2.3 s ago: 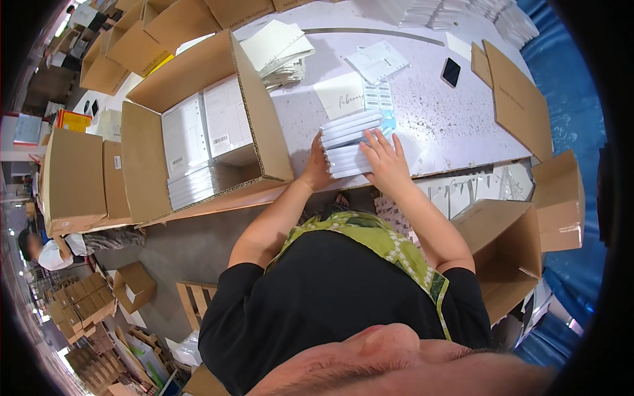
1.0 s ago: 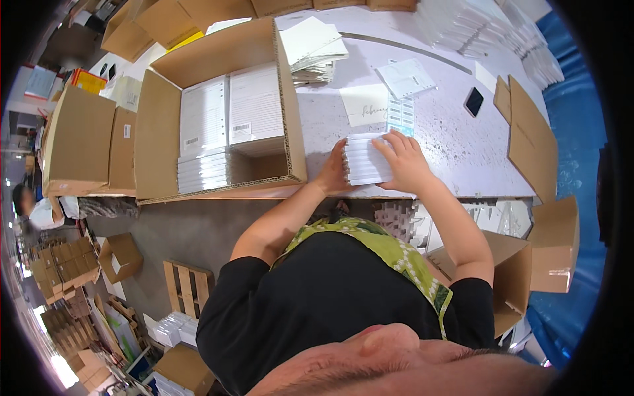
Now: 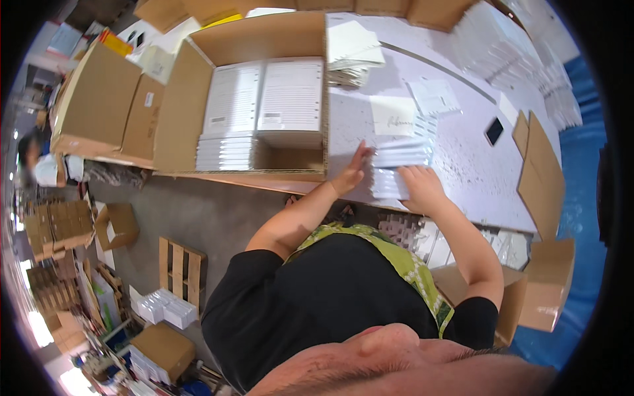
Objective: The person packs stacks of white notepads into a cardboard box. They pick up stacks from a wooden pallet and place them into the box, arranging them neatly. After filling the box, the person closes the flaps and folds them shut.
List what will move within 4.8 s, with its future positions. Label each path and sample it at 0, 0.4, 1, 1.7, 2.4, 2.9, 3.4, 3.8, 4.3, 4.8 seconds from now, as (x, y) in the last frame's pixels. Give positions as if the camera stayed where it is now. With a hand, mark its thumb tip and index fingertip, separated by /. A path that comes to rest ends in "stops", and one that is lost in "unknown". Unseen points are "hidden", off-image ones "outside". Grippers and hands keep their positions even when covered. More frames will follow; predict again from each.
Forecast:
stack of wrapped white notepads: (398, 183) (426, 189) (494, 157) (255, 92) (291, 155) (296, 171) (290, 165) stops
stack of wrapped white notepads: (400, 154) (406, 160) (392, 162) (285, 177) hidden hidden (380, 159) (379, 165) (377, 174) (379, 183)
left hand: (369, 182)/(365, 144) (381, 176)/(379, 148) (388, 152)/(374, 148) (172, 184)/(183, 169) (212, 128)/(235, 117) (264, 177)/(275, 153) (266, 178)/(286, 148) (263, 177)/(277, 151) stops
right hand: (406, 197)/(400, 170) (440, 204)/(435, 175) (537, 197)/(552, 145) (280, 102)/(255, 46) (301, 169)/(294, 134) (304, 177)/(302, 155) (389, 146)/(387, 125) (388, 153)/(387, 141) (386, 159)/(385, 143) (389, 174)/(392, 155)

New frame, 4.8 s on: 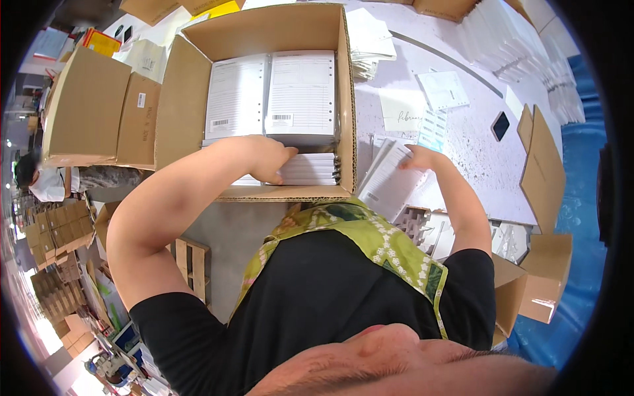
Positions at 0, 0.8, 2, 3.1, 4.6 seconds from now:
stack of wrapped white notepads: (391, 180) (281, 87) (284, 129) (307, 147) (306, 150)
left hand: (277, 182)/(292, 150) (261, 178)/(289, 154) (268, 183)/(288, 158) (284, 160)/(288, 138) (274, 157)/(299, 132)
right hand: (402, 171)/(403, 150) (350, 92)/(360, 43) (334, 125)/(310, 89) (352, 150)/(348, 145) (357, 149)/(358, 147)

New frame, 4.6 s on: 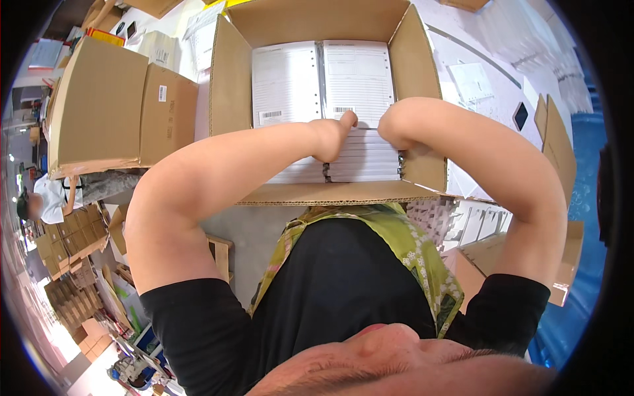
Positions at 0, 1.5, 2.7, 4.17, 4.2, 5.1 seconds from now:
left hand: (327, 149)/(349, 123) (265, 197)/(262, 165) (276, 201)/(268, 169) (287, 211)/(284, 180) (287, 211)/(284, 179) (270, 207)/(259, 175)
right hand: (413, 142)/(411, 139) (340, 135)/(324, 140) (348, 151)/(323, 154) (356, 176)/(329, 174) (357, 177)/(329, 174) (459, 82)/(442, 37)

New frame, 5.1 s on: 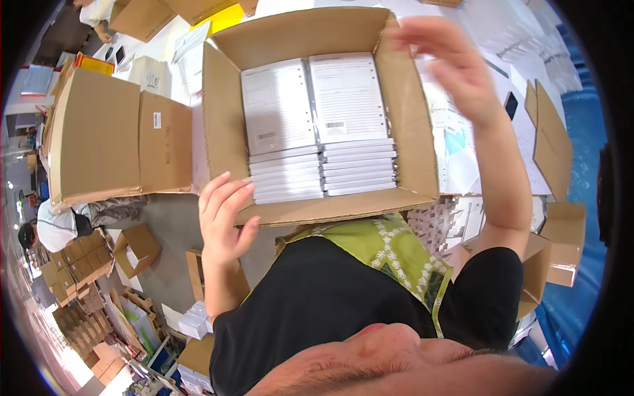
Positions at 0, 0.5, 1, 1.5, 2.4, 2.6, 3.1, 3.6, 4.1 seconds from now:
single wrapped white notepad: (439, 158) (410, 159) (447, 130) (309, 89) (271, 113) (266, 58) stops
left hand: (261, 214)/(248, 186) (216, 193)/(199, 154) (208, 201)/(192, 164) (198, 210)/(196, 172) (235, 307)/(221, 288) (250, 328)/(233, 314) outside outside outside
right hand: (412, 76)/(392, 39) (412, 173)/(438, 162) (461, 145)/(473, 141) (350, 67)/(354, 60) (298, 133)/(274, 102) (297, 114)/(282, 90) unknown

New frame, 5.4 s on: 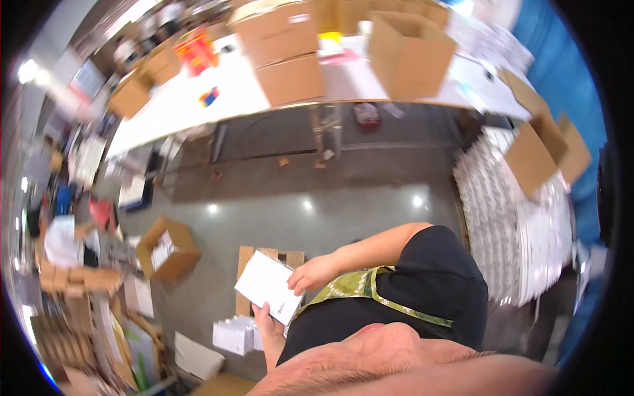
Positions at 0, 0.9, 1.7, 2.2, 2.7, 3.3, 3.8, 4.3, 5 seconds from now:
large cardboard box: (408, 54) (408, 54) (408, 54) (408, 54) (398, 46) (395, 54) (391, 66) (392, 64) (396, 61)
single wrapped white notepad: (269, 286) (405, 104) (402, 47) (400, 61) (403, 52) stops
left hand: (266, 301)/(258, 289) (395, 95)/(389, 77) (393, 39)/(388, 37) (398, 63)/(392, 51) (397, 55)/(396, 45) (387, 48)/(373, 37) (393, 69)/(387, 58) (400, 65)/(391, 55) (399, 59)/(392, 49)
right hand: (308, 291)/(297, 293) (434, 119)/(432, 99) (461, 70)/(459, 67) (445, 70)/(442, 67) (423, 47)/(414, 38) (410, 47)/(405, 39) (395, 64)/(392, 54) (399, 55)/(396, 50) (404, 59)/(399, 53)

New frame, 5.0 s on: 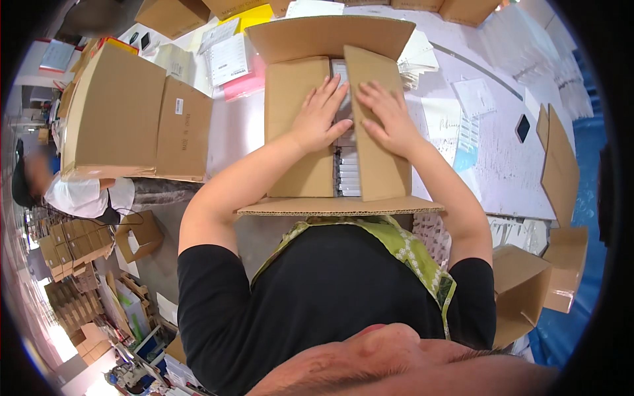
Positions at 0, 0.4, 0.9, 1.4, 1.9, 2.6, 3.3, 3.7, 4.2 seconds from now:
large cardboard box: (339, 127) (339, 122) (335, 119) (315, 121) (299, 134) (323, 126) (325, 133) (325, 139) (311, 141)
left hand: (350, 125)/(345, 87) (259, 147)/(252, 137) (308, 214)/(286, 201) (214, 137)/(212, 134) (193, 170)/(217, 131) (274, 145)/(254, 115) (321, 146)/(305, 111) (327, 157)/(331, 120) (314, 137)/(305, 105)
right hand: (363, 125)/(360, 99) (440, 146)/(439, 140) (387, 32)/(378, 7) (401, 71)/(408, 64) (346, 160)/(350, 127) (275, 174)/(258, 150) (400, 70)/(374, 63) (397, 80)/(371, 62) (316, 130)/(315, 97)

